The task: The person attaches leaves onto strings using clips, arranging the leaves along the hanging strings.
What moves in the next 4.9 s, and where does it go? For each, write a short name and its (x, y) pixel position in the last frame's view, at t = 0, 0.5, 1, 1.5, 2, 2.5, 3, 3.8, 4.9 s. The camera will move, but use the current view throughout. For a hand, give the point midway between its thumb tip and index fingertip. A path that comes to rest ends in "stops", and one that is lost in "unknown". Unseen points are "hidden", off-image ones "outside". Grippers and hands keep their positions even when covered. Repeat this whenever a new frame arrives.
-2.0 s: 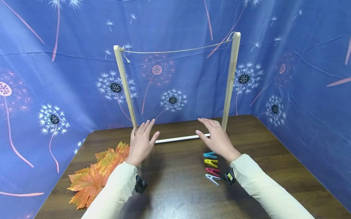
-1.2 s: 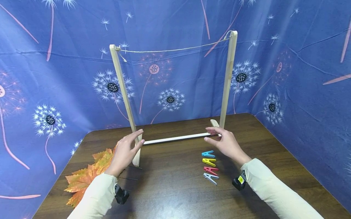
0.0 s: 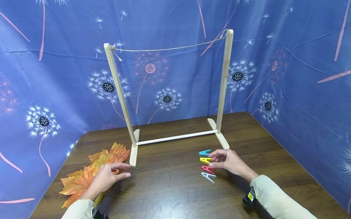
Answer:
white clothespin: (208, 177) (208, 177) (207, 177) (207, 177) (208, 177) (207, 168) (205, 155) (197, 137) (185, 105)
orange maple leaf: (77, 187) (77, 187) (77, 187) (76, 186) (77, 186) (78, 184) (97, 182) (108, 169) (136, 142)
left hand: (133, 172) (130, 189) (126, 197) (124, 200) (123, 198) (123, 186) (124, 168) (131, 139) (144, 109)
right hand: (214, 163) (214, 176) (214, 180) (214, 182) (214, 183) (214, 173) (211, 157) (203, 137) (191, 105)

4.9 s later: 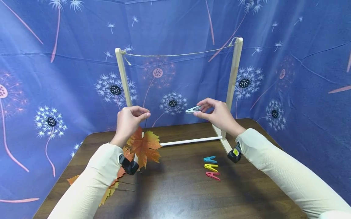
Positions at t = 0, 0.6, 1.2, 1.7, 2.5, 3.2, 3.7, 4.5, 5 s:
white clothespin: (193, 110) (182, 91) (173, 64) (157, 51) (152, 54) (152, 54) (153, 60) stops
orange maple leaf: (144, 147) (151, 127) (155, 114) (156, 102) (153, 95) (152, 93) (153, 99) (148, 101) (148, 101)
left hand: (151, 113) (155, 93) (156, 77) (154, 64) (151, 60) (151, 60) (151, 66) (153, 73) (154, 81)
right hand: (199, 110) (188, 90) (178, 61) (162, 48) (159, 48) (157, 48) (157, 52) (168, 55) (177, 64)

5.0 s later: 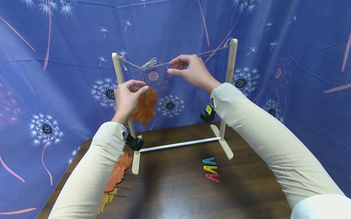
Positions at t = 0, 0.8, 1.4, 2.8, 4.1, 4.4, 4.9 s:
orange maple leaf: (71, 187) (71, 187) (71, 187) (71, 187) (71, 187) (84, 192) (85, 192)
left hand: (149, 84) (143, 104) (134, 122) (130, 171) (129, 199) stops
right hand: (171, 67) (189, 95) (201, 111) (217, 151) (218, 180) stops

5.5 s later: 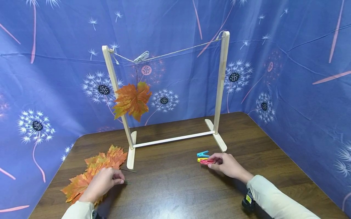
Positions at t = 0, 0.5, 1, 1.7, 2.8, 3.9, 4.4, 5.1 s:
red clothespin: (207, 162) (206, 155) (204, 147) (200, 131) (191, 107) (180, 77) (172, 62) (166, 51)
orange maple leaf: (80, 187) (86, 185) (102, 181) (114, 175) (138, 150) (154, 121) (161, 113) (164, 101)
left hand: (125, 184) (128, 174) (131, 164) (137, 146) (150, 117) (159, 86) (161, 76) (164, 65)
right hand: (211, 165) (211, 158) (209, 149) (207, 132) (197, 106) (185, 74) (178, 58) (172, 46)

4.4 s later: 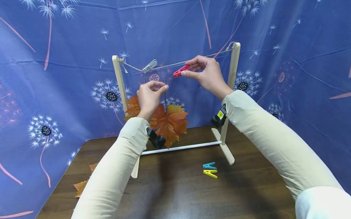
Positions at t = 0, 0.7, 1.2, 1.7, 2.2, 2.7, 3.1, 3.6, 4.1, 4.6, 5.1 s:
red clothespin: (181, 71) (175, 61) (171, 62) (171, 64) stops
orange maple leaf: (168, 123) (171, 110) (171, 108) (171, 106) (171, 105) (170, 108) stops
left hand: (169, 85) (173, 73) (171, 72) (171, 72) (172, 72) (171, 74) (169, 77) (169, 84) (167, 96) (156, 113) (146, 125)
right hand: (187, 67) (182, 55) (179, 56) (178, 56) (176, 58) (178, 59) (185, 57) (191, 66) (195, 83) (199, 97) (204, 111)

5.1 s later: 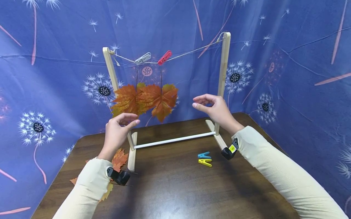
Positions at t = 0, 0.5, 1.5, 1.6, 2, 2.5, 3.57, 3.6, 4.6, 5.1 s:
yellow clothespin: (205, 162) (205, 162) (205, 162) (205, 162) (205, 162) (205, 162) (205, 162) (205, 162) (206, 154) (205, 146)
orange maple leaf: (106, 190) (106, 190) (106, 190) (106, 190) (106, 190) (106, 190) (90, 182) (90, 182) (92, 181) (107, 180)
left hand: (140, 119) (135, 136) (127, 164) (127, 166) (128, 174) (129, 185) (128, 188) (128, 188) (130, 175) (133, 166)
right hand: (197, 102) (206, 116) (210, 145) (210, 147) (211, 154) (211, 161) (210, 166) (210, 166) (211, 157) (212, 148)

